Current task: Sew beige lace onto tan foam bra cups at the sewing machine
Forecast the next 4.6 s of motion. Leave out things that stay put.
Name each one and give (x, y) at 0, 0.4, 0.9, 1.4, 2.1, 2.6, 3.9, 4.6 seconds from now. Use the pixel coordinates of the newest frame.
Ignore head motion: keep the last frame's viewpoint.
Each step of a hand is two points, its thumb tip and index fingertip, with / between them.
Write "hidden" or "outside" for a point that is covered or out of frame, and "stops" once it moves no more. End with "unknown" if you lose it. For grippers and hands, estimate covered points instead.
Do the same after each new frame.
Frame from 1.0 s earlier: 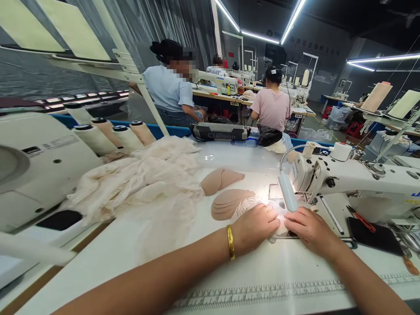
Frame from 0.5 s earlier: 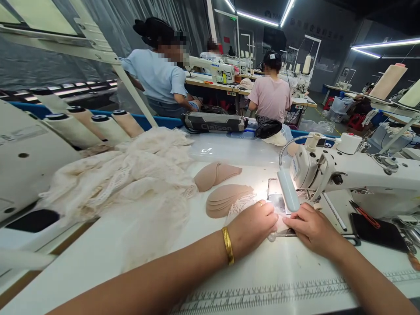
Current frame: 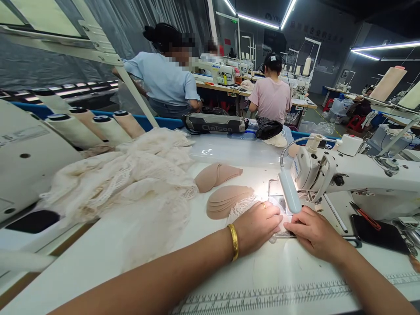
lace-covered tan foam bra cup: (269, 216) (270, 213) (278, 217) (277, 211) (261, 224) (274, 271) (294, 262) (291, 240)
left hand: (279, 227)/(277, 226) (280, 222)/(280, 222) (280, 211)/(282, 212) (280, 206)/(285, 208) (290, 296)/(293, 270) (275, 278)/(278, 234) (272, 273)/(281, 280) (268, 243)/(279, 250)
right hand: (299, 229)/(286, 232) (297, 226)/(286, 229) (299, 221)/(286, 219) (297, 220)/(286, 219) (284, 225)/(287, 211) (293, 246)/(281, 223) (293, 233)/(288, 237) (300, 221)/(289, 224)

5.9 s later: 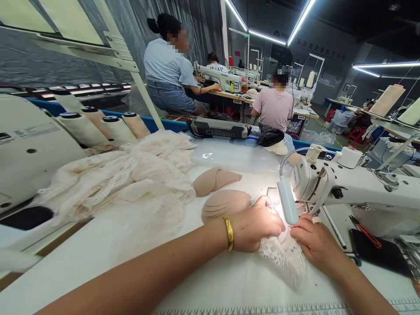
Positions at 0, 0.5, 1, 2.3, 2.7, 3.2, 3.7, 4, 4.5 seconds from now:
lace-covered tan foam bra cup: (283, 240) (281, 230) (281, 231) (281, 221) (279, 220) (279, 217) (279, 218) (279, 216) (277, 212)
left hand: (254, 236)/(268, 242) (260, 227)/(270, 231) (261, 230)/(274, 231) (265, 221)/(278, 229) (267, 221)/(275, 228) (265, 222)/(277, 227) (266, 224)/(275, 229) (267, 225)/(276, 227) (274, 238)/(271, 241)
right hand: (303, 234)/(292, 239) (308, 224)/(296, 218) (303, 229)/(294, 222) (297, 227)/(290, 225) (299, 227)/(291, 223) (305, 219)/(302, 218) (306, 221)/(303, 221) (305, 222)/(302, 221) (294, 241)/(289, 244)

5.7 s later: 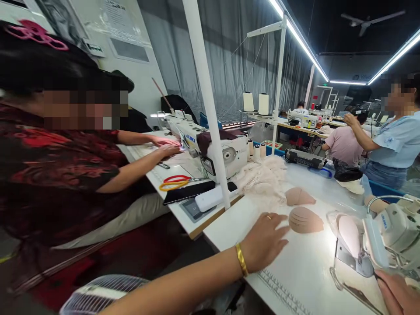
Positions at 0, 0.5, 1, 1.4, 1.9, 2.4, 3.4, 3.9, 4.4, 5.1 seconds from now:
beige lace piece: (268, 206) (302, 237) (328, 284) (327, 278) (320, 283) (322, 278) (335, 220) (332, 233) stops
tan foam bra cup: (306, 219) (306, 219) (306, 219) (306, 219) (306, 219) (317, 233) (339, 240) (343, 260) (345, 263) (348, 265)
left hand: (287, 240)/(292, 229) (303, 236)/(298, 237) (337, 257)/(324, 254) (337, 259)/(316, 262) (299, 199)/(301, 193) (325, 219)/(322, 224) (327, 237)/(323, 245) (339, 267)/(333, 266) (346, 269)/(339, 270) (349, 272)/(342, 274)
right hand: (380, 289)/(373, 276) (325, 277)/(325, 250) (346, 272)/(337, 267) (347, 268)/(341, 275) (343, 258)/(339, 257) (363, 258)/(351, 258) (367, 269)/(353, 258) (363, 276)/(352, 274) (376, 289)/(357, 281) (377, 293)/(359, 286)

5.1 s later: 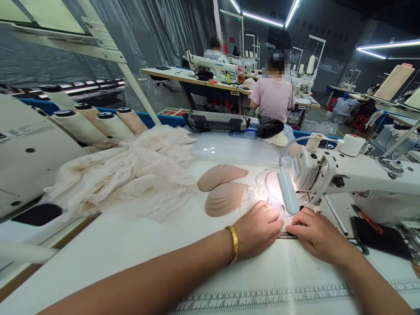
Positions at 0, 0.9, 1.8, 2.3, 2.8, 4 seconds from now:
beige lace piece: (261, 203) (271, 206) (272, 208) (271, 197) (261, 239) (270, 260)
tan foam bra cup: (280, 219) (280, 218) (280, 218) (278, 202) (271, 238) (275, 256)
left hand: (279, 228)/(274, 233) (282, 216)/(278, 217) (282, 214)/(280, 215) (275, 207)/(275, 212) (227, 263)/(230, 261) (262, 235)/(270, 240)
right hand: (300, 230)/(287, 234) (295, 218)/(290, 222) (297, 220)/(287, 219) (295, 218)/(288, 218) (285, 242)/(294, 213) (284, 265)/(297, 229)

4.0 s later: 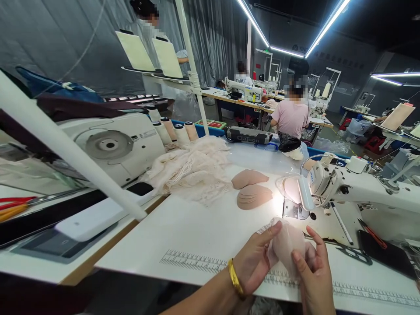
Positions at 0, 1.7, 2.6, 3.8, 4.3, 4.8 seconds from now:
beige lace piece: (286, 245) (295, 244) (295, 241) (297, 226) (299, 223) (293, 220)
tan foam bra cup: (289, 245) (297, 229) (296, 226) (296, 217) (297, 216) (293, 214)
left hand: (282, 222)/(287, 229) (282, 237)/(289, 246) (283, 231)/(290, 239) (292, 213)/(287, 219) unknown
right hand: (297, 249)/(308, 229) (310, 222)/(302, 227) (313, 223)/(302, 223) (313, 226)/(304, 227) (317, 216)/(308, 214) (302, 229)/(296, 218)

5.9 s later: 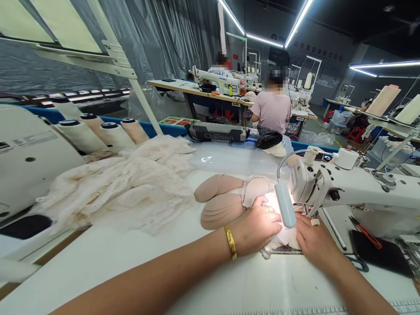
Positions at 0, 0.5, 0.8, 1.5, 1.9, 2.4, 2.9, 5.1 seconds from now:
beige lace piece: (282, 227) (281, 228) (282, 229) (280, 224) (279, 220) (274, 204) (279, 221) hidden
tan foam bra cup: (282, 224) (281, 224) (282, 226) (280, 222) (279, 218) (275, 204) (279, 219) hidden
right hand: (300, 230)/(286, 216) (305, 224)/(296, 221) (305, 220)/(298, 218) (304, 236)/(293, 240) (302, 235)/(291, 237) (300, 232)/(293, 235) (301, 231)/(296, 237) unknown

